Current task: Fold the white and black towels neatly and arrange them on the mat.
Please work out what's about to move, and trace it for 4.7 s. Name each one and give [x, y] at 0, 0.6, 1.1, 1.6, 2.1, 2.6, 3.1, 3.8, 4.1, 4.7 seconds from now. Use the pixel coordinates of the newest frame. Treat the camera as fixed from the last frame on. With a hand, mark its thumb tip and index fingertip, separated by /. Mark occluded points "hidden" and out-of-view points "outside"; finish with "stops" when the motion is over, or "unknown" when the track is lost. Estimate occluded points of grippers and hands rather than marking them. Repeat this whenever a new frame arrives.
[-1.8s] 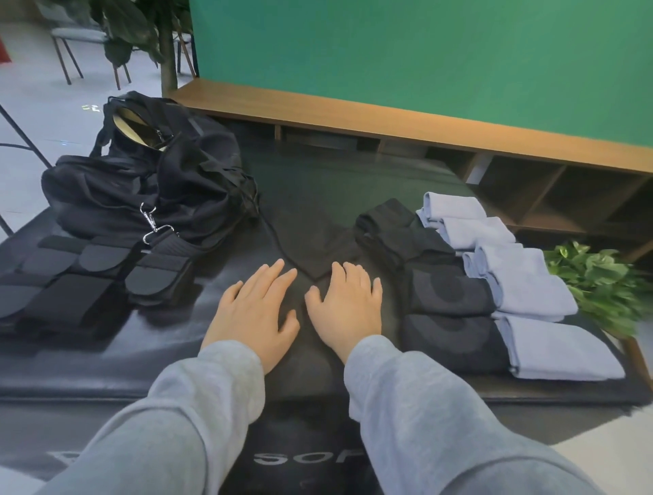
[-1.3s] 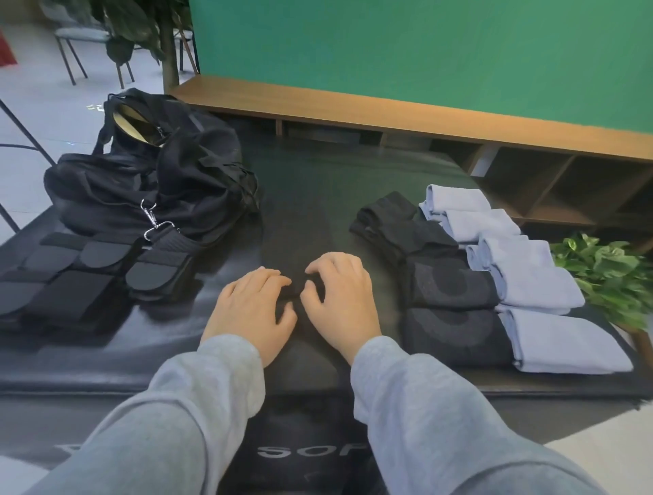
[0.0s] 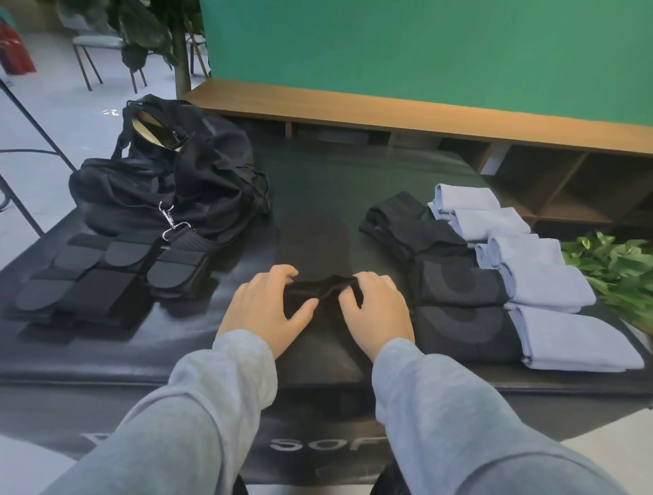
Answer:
black towel with ring pattern: [314, 260] [319, 263] [320, 263] [321, 263] [321, 261] [320, 266] [323, 271] stops
left hand: [313, 296]/[295, 268] [284, 280]/[274, 258] [277, 282]/[280, 280] [312, 299]/[303, 278] [279, 293]/[298, 268] [275, 279]/[284, 269] [277, 275]/[277, 269] [277, 293]/[291, 283] [284, 284]/[300, 269] [301, 292]/[295, 258]
right hand: [348, 285]/[347, 289] [352, 275]/[351, 290] [353, 279]/[357, 285] [352, 281]/[345, 277] [333, 296]/[334, 276] [351, 282]/[347, 281] [347, 280]/[350, 274] [348, 284]/[345, 280] [351, 281]/[340, 276] [345, 291]/[341, 271]

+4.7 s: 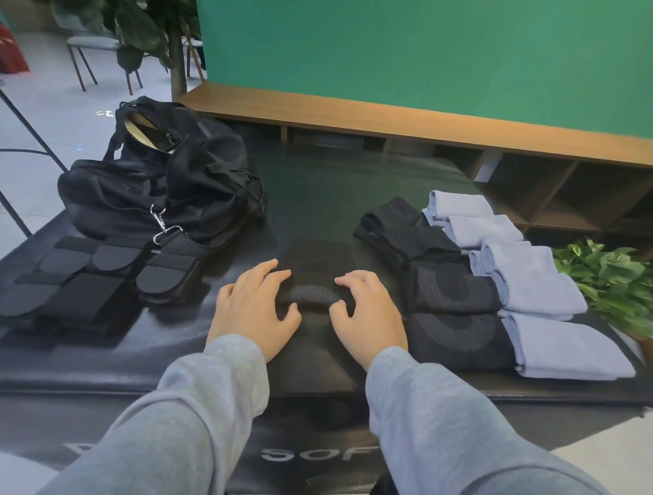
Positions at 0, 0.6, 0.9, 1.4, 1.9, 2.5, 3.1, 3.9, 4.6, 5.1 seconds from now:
black towel with ring pattern: [316, 280] [315, 281] [312, 284] [314, 288] [315, 290] [325, 279] [330, 277] [326, 299] [331, 327] [328, 318]
left hand: [294, 299]/[288, 264] [276, 292]/[283, 266] [276, 280]/[272, 264] [276, 277]/[264, 256] [282, 291]/[274, 255] [312, 315]/[314, 289] [306, 308]/[311, 275] [295, 323]/[303, 296] [316, 327]/[300, 311] [302, 303]/[291, 312]
right hand: [338, 298]/[335, 277] [343, 298]/[335, 277] [343, 288]/[340, 280] [343, 284]/[352, 266] [352, 280]/[348, 283] [350, 291]/[347, 265] [385, 261]/[386, 252] [334, 336]/[327, 296] [356, 374]/[346, 337] [363, 363]/[344, 341]

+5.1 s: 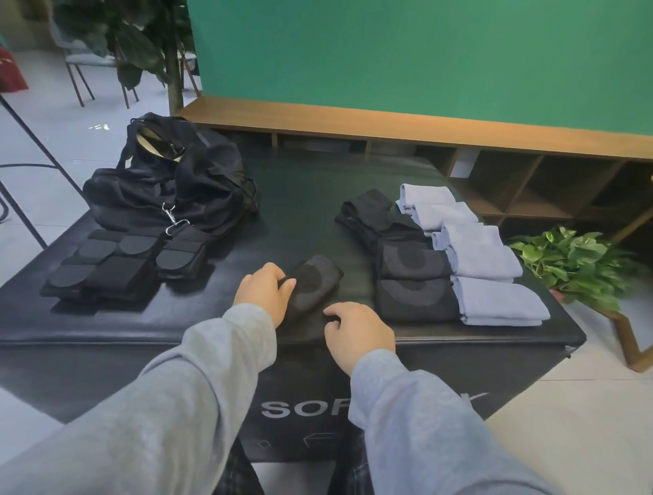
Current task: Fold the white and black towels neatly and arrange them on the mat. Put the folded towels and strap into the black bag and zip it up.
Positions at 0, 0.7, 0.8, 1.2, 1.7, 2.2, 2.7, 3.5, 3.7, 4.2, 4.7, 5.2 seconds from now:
black towel with ring pattern: [309, 284] [328, 298] [340, 300] [383, 294] [427, 291] [416, 251] [407, 256] [424, 256] stops
black duffel bag: [173, 179] [173, 179] [173, 179] [173, 179] [173, 179] [173, 179] [173, 179] [173, 179] [173, 179] [173, 179] [173, 179] [190, 179]
left hand: [289, 274]/[280, 282] [305, 295]/[310, 281] [320, 296]/[327, 282] [367, 300]/[373, 280] [397, 282]/[402, 281] [404, 253]/[401, 238] [401, 260]/[400, 245] [281, 210]/[283, 183] [235, 217]/[212, 169] [173, 218]/[148, 182] [173, 229]/[165, 204] [201, 203]/[192, 186]
right hand: [336, 315]/[322, 302] [344, 295]/[354, 260] [350, 290]/[360, 251] [383, 296]/[391, 280] [447, 284]/[457, 275] [426, 252]/[434, 241] [419, 266]/[417, 241] [341, 211]/[342, 190] [300, 215]/[308, 190] [268, 277]/[280, 246] [266, 282]/[279, 239] [268, 278]/[279, 233]

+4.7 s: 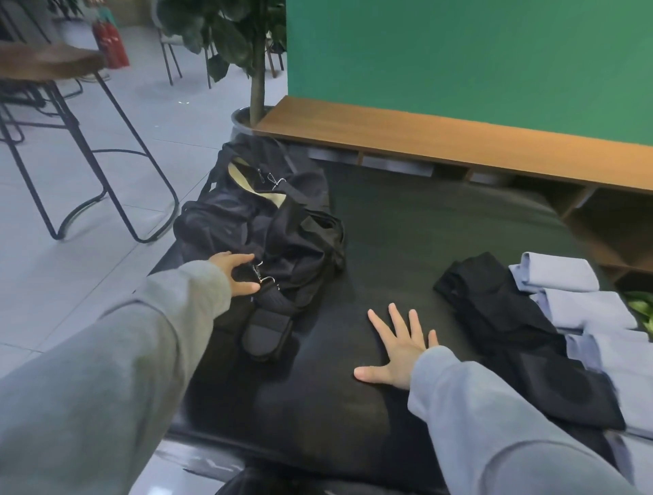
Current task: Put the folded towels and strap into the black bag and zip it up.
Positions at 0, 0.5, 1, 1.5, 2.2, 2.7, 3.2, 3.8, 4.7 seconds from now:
black duffel bag: [263, 225] [276, 217] [330, 214] [368, 231] [394, 251] [406, 257] [399, 261] [404, 265] [419, 339]
left hand: [257, 286]/[250, 251] [286, 253]/[278, 228] [343, 236]/[348, 226] [376, 246]/[387, 239] [402, 282]/[419, 275] [418, 300]/[426, 289] [388, 254]/[392, 227] [373, 210]/[369, 216] [343, 199]/[370, 211]
right hand: [354, 373]/[369, 310] [354, 364]/[368, 300] [357, 358]/[374, 295] [462, 310]/[449, 284] [495, 314]/[475, 270] [479, 237]/[477, 254] [475, 269]/[477, 278] [486, 278]/[484, 281] [587, 318]/[584, 333]

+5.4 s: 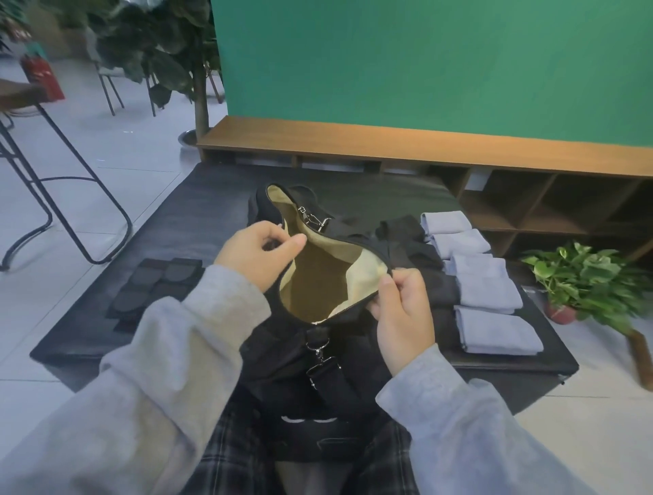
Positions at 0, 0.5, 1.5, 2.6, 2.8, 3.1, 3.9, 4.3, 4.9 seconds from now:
black duffel bag: [321, 301] [327, 308] [331, 321] [334, 317] [335, 317] [334, 316] [334, 324] stops
folded white towel: [497, 332] [497, 332] [497, 332] [497, 332] [499, 331] [503, 341] [504, 348] [501, 349] [452, 270]
left hand: [302, 234]/[293, 244] [281, 281]/[288, 245] [266, 286]/[288, 233] [285, 299]/[304, 245] [284, 298]/[304, 245] [284, 296]/[301, 243] [290, 299]/[308, 245] [281, 300]/[298, 243] [277, 303]/[287, 242]
right hand: [381, 276]/[377, 279] [387, 292]/[381, 300] [441, 349]/[440, 341] [462, 328]/[484, 310] [470, 328]/[479, 316] [488, 334]/[481, 329] [488, 346]/[512, 335] [484, 356]/[503, 330] [439, 279]/[452, 247]

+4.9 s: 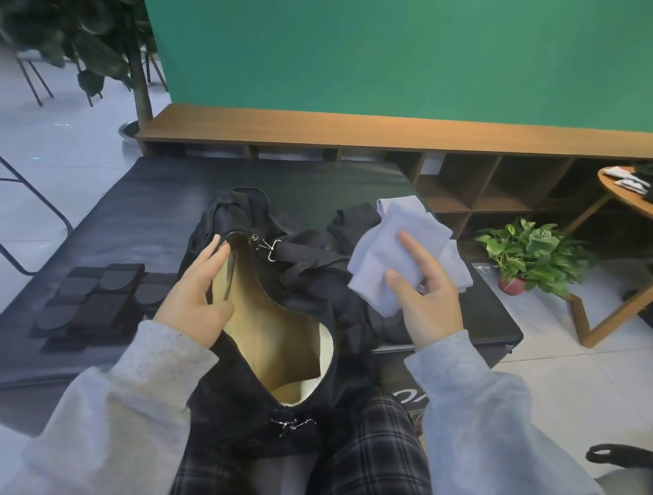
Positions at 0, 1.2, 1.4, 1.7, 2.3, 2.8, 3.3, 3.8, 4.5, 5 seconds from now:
black duffel bag: [283, 322] [242, 315] [242, 314] [247, 312] [257, 305] [254, 296] [250, 294] [248, 293] [254, 299] [273, 303]
folded white towel: [398, 257] [302, 275] [310, 268] [312, 254] [307, 240] [227, 264] [239, 278] [235, 266] [227, 246] [229, 253]
left hand: [223, 305]/[230, 239] [160, 313]/[161, 239] [153, 316]/[158, 242] [146, 295]/[163, 234] [179, 235]/[209, 184] [181, 250]/[214, 196] [170, 249]/[200, 194] [173, 257]/[204, 200] [186, 257]/[210, 202] [202, 265]/[226, 210]
right hand: [388, 266]/[397, 233] [295, 283]/[294, 271] [321, 281]/[302, 257] [322, 267]/[305, 241] [317, 258]/[302, 229] [237, 280]/[217, 250] [250, 292]/[243, 259] [244, 293]/[236, 268] [233, 294]/[222, 256] [378, 263]/[367, 253]

